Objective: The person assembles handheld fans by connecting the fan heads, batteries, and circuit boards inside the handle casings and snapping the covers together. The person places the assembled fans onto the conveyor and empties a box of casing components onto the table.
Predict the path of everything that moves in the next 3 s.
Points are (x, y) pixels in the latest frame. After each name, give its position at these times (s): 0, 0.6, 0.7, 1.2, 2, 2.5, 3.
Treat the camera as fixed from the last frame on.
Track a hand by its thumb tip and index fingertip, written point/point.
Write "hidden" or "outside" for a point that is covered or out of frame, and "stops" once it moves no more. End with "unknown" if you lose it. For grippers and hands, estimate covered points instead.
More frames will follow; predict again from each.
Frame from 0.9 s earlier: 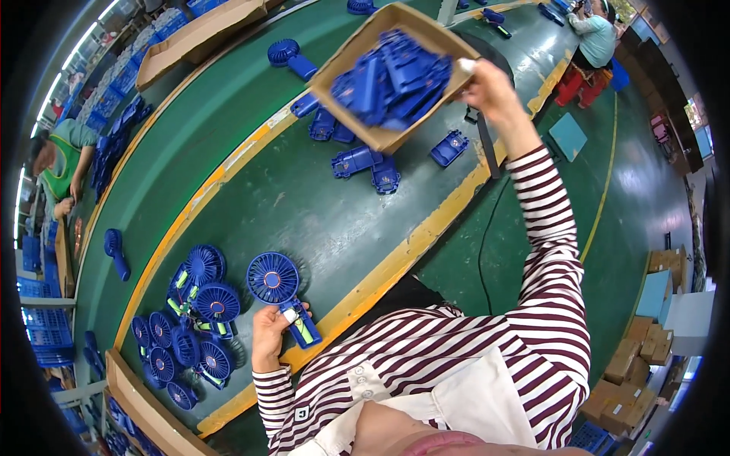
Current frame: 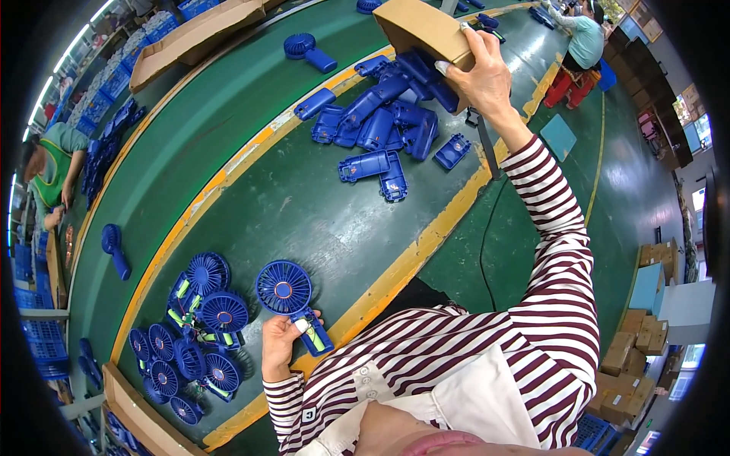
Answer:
small cardboard box: (427, 41) (461, 39) (464, 30) (305, 134) (95, 148) (61, 220) hidden
blue handheld fan with open handle: (292, 300) (292, 298) (292, 297) (302, 296) (293, 284) (281, 290) (272, 282)
left hand: (305, 322)/(308, 310) (306, 320)/(307, 305) (306, 318)/(306, 305) (314, 317)/(317, 307) (306, 308)/(305, 295) (294, 309)/(299, 298) (286, 299)/(288, 287)
right hand: (445, 64)/(466, 29) (468, 53)/(488, 23) (469, 53)/(487, 25) (396, 61)/(387, 68) (109, 114)/(121, 114) (146, 219)/(156, 221) (682, 335)/(654, 336)

